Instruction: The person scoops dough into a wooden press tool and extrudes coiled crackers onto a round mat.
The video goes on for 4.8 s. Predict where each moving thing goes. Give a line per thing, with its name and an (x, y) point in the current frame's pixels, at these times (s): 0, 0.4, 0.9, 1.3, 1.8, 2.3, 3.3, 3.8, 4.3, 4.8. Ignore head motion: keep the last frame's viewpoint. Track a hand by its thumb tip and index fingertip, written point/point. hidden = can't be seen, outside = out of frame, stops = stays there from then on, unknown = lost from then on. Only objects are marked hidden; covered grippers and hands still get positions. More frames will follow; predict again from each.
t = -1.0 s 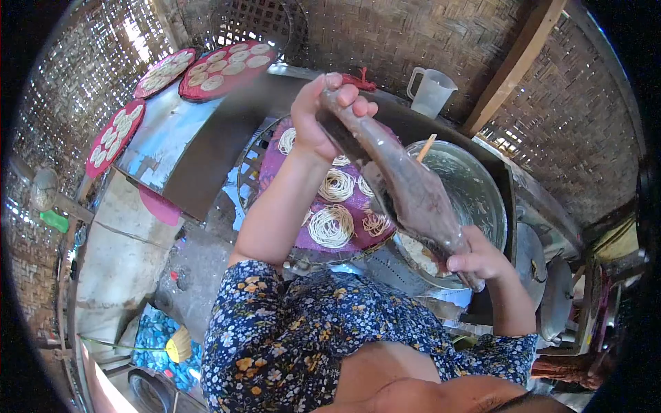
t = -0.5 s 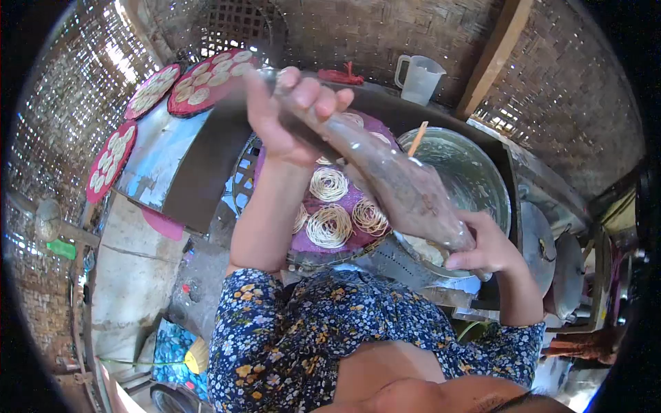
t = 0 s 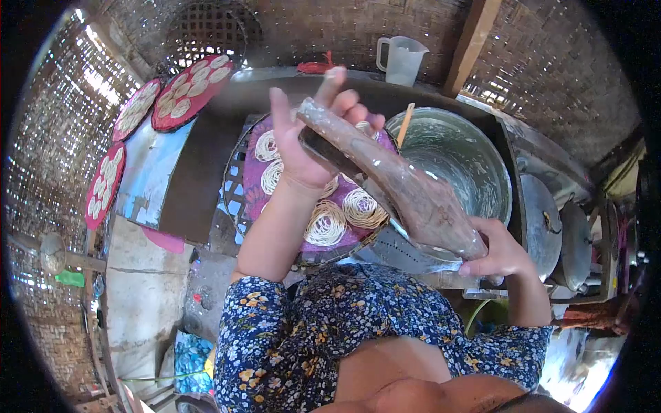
wooden dough press: (405, 191) (403, 187) (450, 157) (548, 207) (537, 252) (478, 261) hidden hidden hidden hidden
left hand: (284, 91)/(342, 97) (385, 172)/(390, 176) (363, 211)/(365, 181) (218, 196)/(184, 182) (168, 214)/(145, 217) (161, 199)/(144, 197) (165, 200)/(147, 199) (162, 199)/(146, 201) stops
right hand: (462, 276)/(452, 228) (459, 265)/(450, 221) (480, 246)/(470, 208) (521, 282)/(514, 242) (492, 292)/(505, 280) (449, 285)/(469, 290) (436, 266)/(444, 265) (444, 260)/(445, 259) (431, 259)/(434, 259) (398, 253)/(402, 250)

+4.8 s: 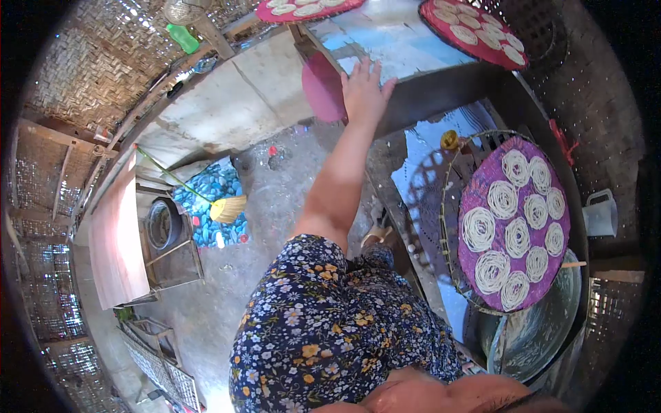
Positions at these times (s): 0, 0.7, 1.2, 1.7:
empty pink round mat: (322, 88) (322, 88) (328, 85) (238, 48)
left hand: (394, 82)/(378, 64) (324, 111)/(323, 124) (320, 99)/(321, 101) (241, 49)/(252, 43)
right hand: (463, 319)/(464, 318) (412, 267)/(417, 265) (401, 270)/(405, 270) (393, 281)/(395, 281)

